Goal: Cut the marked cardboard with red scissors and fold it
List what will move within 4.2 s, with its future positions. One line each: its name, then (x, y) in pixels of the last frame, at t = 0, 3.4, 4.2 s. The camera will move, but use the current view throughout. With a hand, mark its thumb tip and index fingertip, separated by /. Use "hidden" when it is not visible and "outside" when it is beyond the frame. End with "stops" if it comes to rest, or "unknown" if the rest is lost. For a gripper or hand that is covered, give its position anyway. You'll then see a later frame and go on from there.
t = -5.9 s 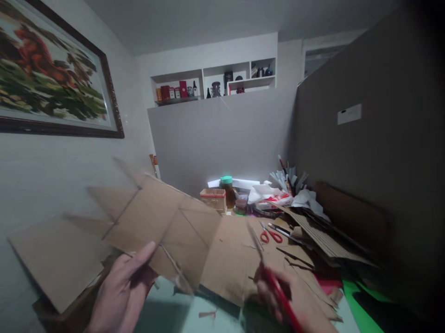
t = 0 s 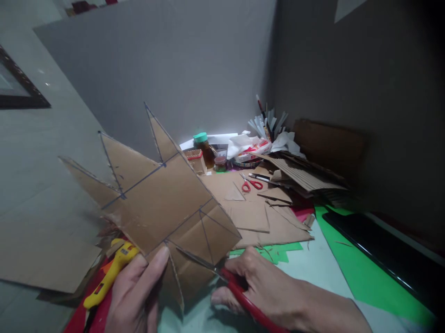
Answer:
marked cardboard with pointed edges: (165, 207) hidden (174, 232)
large red-handled scissors: (229, 279) (225, 285) (224, 298)
right hand: (214, 299)/(244, 299) (202, 321)/(242, 309) outside/(244, 306)

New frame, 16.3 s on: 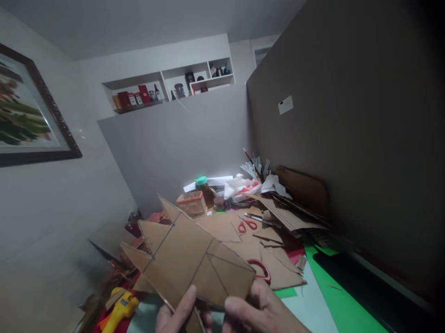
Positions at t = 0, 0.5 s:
marked cardboard with pointed edges: (188, 259) (150, 256)
right hand: (220, 300)/(224, 328) outside

